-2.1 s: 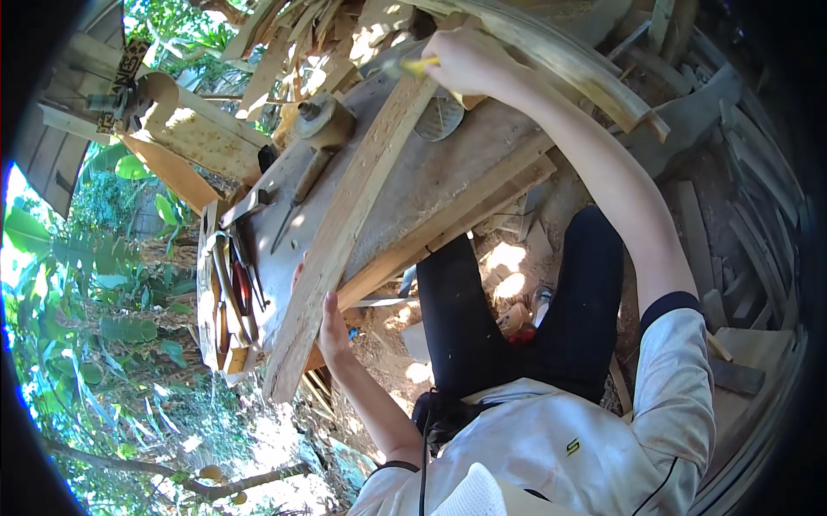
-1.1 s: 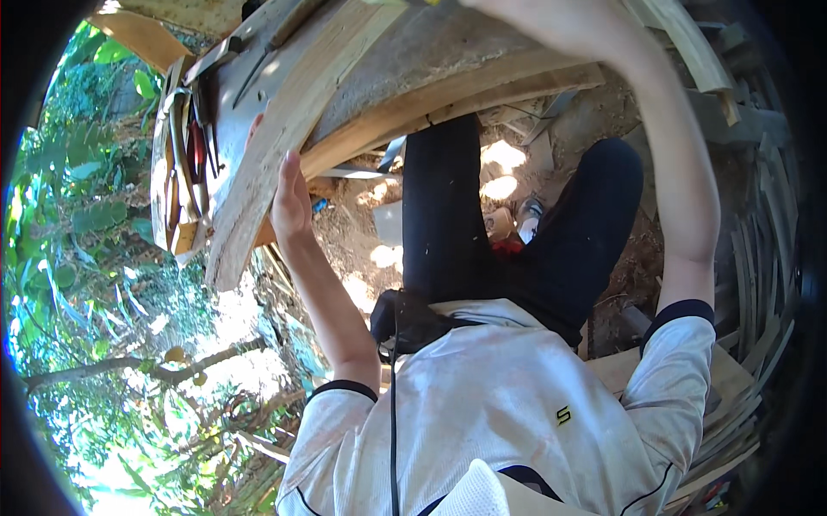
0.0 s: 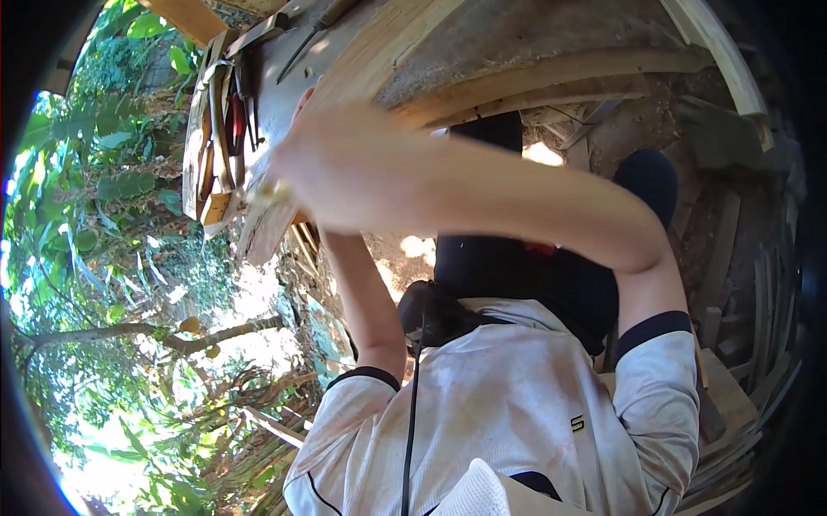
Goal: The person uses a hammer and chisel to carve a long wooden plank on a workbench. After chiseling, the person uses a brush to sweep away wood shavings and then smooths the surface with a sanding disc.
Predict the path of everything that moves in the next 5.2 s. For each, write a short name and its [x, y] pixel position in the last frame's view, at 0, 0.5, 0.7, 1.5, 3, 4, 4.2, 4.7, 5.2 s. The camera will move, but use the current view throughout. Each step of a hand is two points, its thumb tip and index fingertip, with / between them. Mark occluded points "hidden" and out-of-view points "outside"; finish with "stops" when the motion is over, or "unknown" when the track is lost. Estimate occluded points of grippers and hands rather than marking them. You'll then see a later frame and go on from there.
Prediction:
long carved wooden plank: [355, 75] [371, 68] [374, 37] [352, 52] [393, 72] [324, 107] [319, 107] [293, 134] [292, 142]
yellow-handled paintbrush: [269, 196] outside outside [595, 124] outside stops
round sanding disc: outside outside outside outside outside outside outside [383, 0] outside
left hand: [347, 133]/[305, 106] [348, 133]/[311, 104] [278, 141]/[286, 112] [270, 207]/[243, 171] [305, 197]/[321, 176] [201, 335]/[192, 298] [191, 336]/[182, 304] [180, 359]/[171, 325] [179, 367]/[174, 332]
right hand: [314, 178]/[311, 167] outside outside [609, 158]/[604, 150] outside [395, 41]/[372, 25] [430, 6]/outside [383, 33]/[367, 20] [418, 15]/[412, 12]

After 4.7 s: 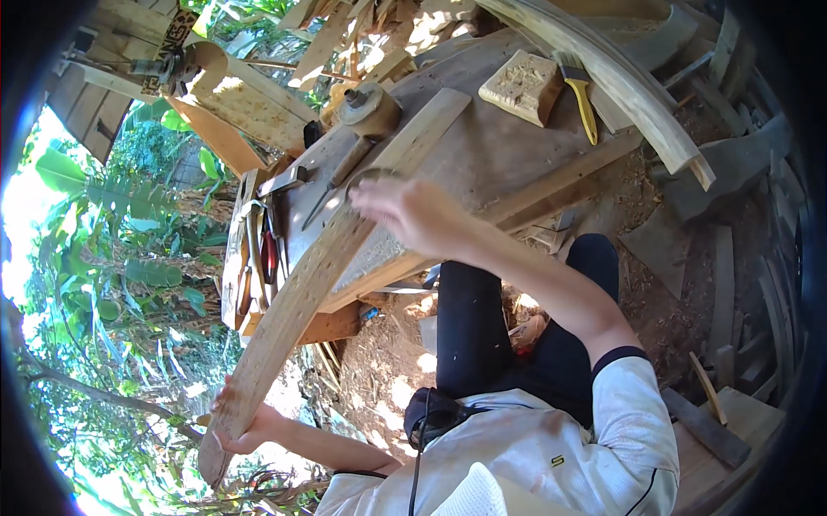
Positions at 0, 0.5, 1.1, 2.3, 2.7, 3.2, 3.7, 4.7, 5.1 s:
long carved wooden plank: [319, 268] [318, 274] [314, 300] [321, 294] [328, 282] [325, 302] [354, 279] [255, 415] [241, 280]
round sanding disc: [373, 186] [427, 139] [413, 158] [394, 155] [425, 130] [356, 243] [406, 181] [450, 305] [479, 338]
left hand: [217, 427]/[213, 400] [214, 433]/[213, 406] [227, 428]/[227, 409] [244, 467]/[222, 429] [243, 442]/[224, 421] [271, 422]/[257, 400] [300, 384]/[286, 362] [133, 477]/[104, 434] [113, 310]/[143, 212]
right hand: [379, 199]/[367, 187] [405, 176]/[401, 172] [397, 198]/[402, 196] [385, 159]/[379, 156] [403, 154]/[402, 150] [367, 257]/[351, 244] [402, 207]/[393, 194] [463, 305]/[442, 288] [456, 345]/[455, 330]

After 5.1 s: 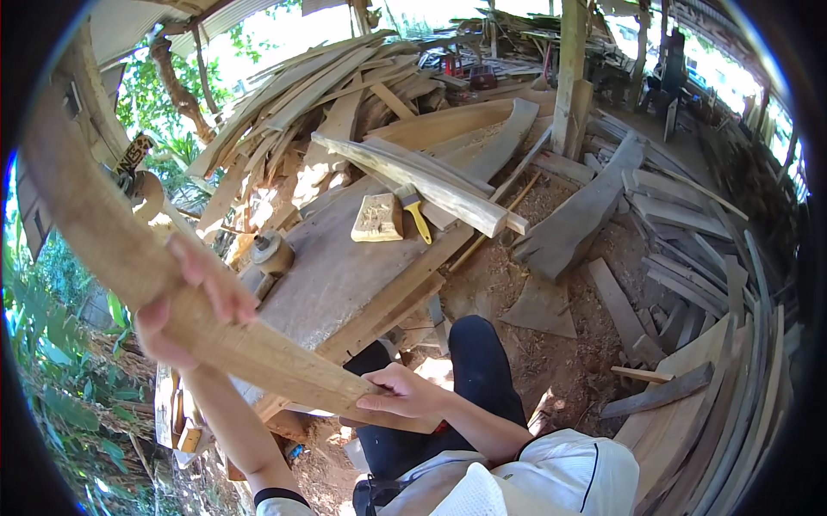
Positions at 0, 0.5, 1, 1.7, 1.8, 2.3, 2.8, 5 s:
long carved wooden plank: [213, 329] [464, 219] [436, 260] [295, 345] [288, 356] [269, 363] [268, 355] [277, 357]
round sanding disc: [379, 388] [413, 311] [403, 299] [276, 369] [305, 397] [276, 343] [272, 327] [305, 276]
left hand: [161, 292]/[197, 249] [394, 399]/[367, 360] [366, 434]/[350, 399] [270, 502]/[249, 451] outside/[231, 467] outside/[204, 490] outside/[203, 496] [199, 502]/[198, 486]
right hand: [363, 400]/[361, 394] [443, 299]/[433, 301] [433, 286]/[419, 285] [297, 356]/[290, 353] [293, 371]/[285, 364] [300, 355]/[274, 349] [282, 334]/[261, 327] [293, 307]/[294, 302]

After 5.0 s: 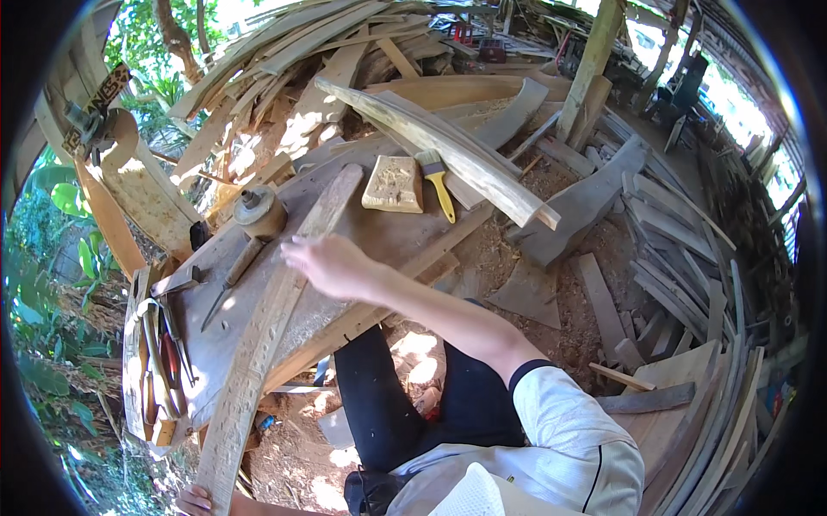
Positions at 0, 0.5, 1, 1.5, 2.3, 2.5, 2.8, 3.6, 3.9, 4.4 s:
long carved wooden plank: [261, 342] [257, 342] [247, 353] [242, 363] [255, 330] [250, 332] [252, 336] [258, 341] [256, 349] [260, 348]
round sanding disc: [301, 248] [319, 223] [303, 244] [300, 248] [296, 236] [288, 270] [281, 284] [277, 265] [284, 262] [308, 281]
left hand: outside/[186, 500] outside/[178, 503] outside/[169, 514] outside/[178, 511] outside/[173, 498] outside/[172, 493] [177, 513]/[173, 488] outside outside outside/[179, 512]
right hand: [285, 286]/[285, 278] [318, 236]/[316, 231] [309, 243]/[309, 239] [307, 249]/[310, 251] [297, 246]/[302, 250] [286, 287]/[293, 282] [279, 317]/[275, 303] [255, 299]/[257, 292] [265, 299]/[259, 290] [302, 304]/[288, 290]

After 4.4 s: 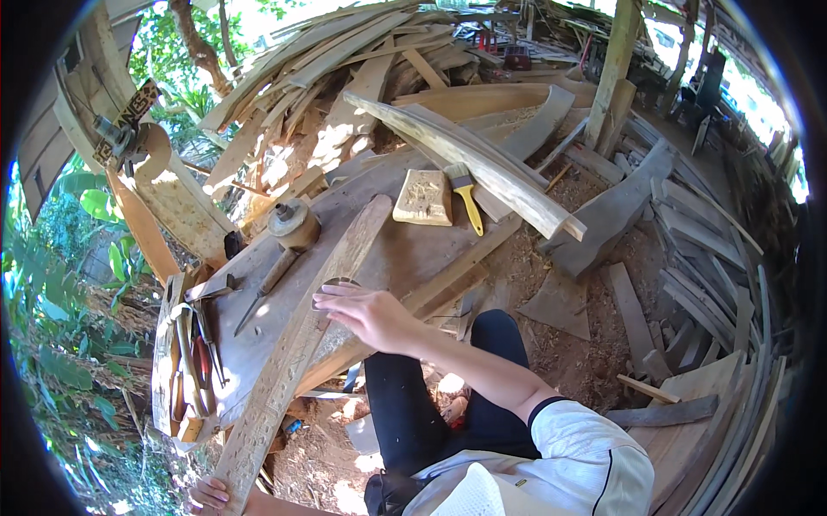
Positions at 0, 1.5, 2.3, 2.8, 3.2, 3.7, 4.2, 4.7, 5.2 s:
long carved wooden plank: [291, 355] [302, 337] [273, 350] [297, 308] [313, 320] [329, 319] [331, 318] [326, 322] [312, 315]
round sanding disc: [339, 292] [309, 357] [365, 323] [453, 310] [377, 271] [383, 214] [384, 234] [366, 279] [437, 299]
left hand: outside/[197, 505] [208, 513]/[183, 479] [199, 476]/[181, 454] [210, 448]/[197, 429] [224, 451]/[215, 431] [226, 468]/[212, 438] [230, 465]/[217, 439] [224, 455]/[213, 431] [205, 453]/[201, 434]
right hand: [332, 313]/[319, 300] [317, 377]/[300, 364] [372, 335]/[358, 322] [461, 309]/[450, 298] [384, 296]/[368, 279] [365, 245]/[352, 238] [375, 252]/[365, 244] [364, 286]/[348, 272] [444, 295]/[436, 282]

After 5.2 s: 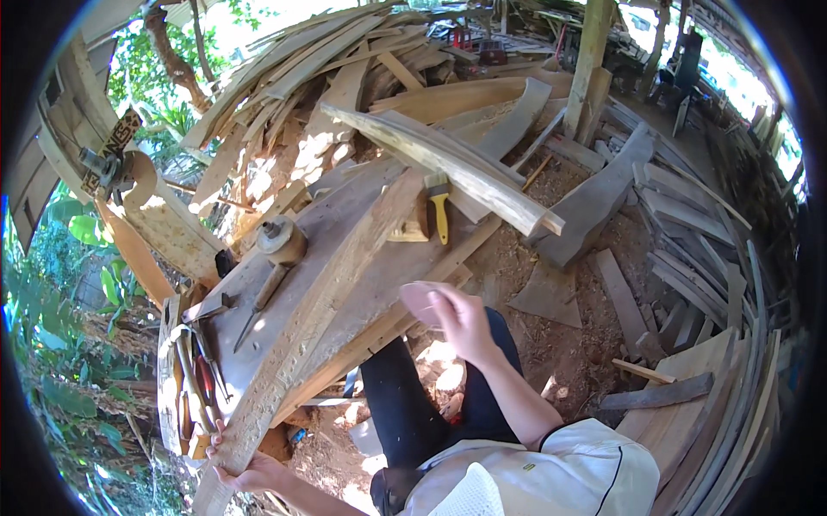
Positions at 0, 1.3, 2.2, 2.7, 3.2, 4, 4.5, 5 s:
long carved wooden plank: [308, 325] [312, 347] [341, 327] [333, 340] [328, 351] [308, 381] [303, 396] [306, 351]
round sanding disc: [425, 302] [438, 250] [427, 239] [388, 268] [392, 269] [392, 292] [347, 333] [361, 254]
left hand: [216, 466]/[211, 448] [167, 483]/[166, 440] [164, 461]/[198, 460] [177, 471]/[158, 454] [179, 464]/[164, 457] [188, 503]/[167, 469] outside/[163, 499] [160, 495]/[151, 475]
right hand: [431, 298]/[423, 286] [439, 270]/[431, 249] [413, 263]/[405, 240] [389, 294]/[374, 273] [389, 296]/[376, 282] [385, 315]/[373, 309] [361, 352]/[331, 334] [371, 282]/[336, 268]

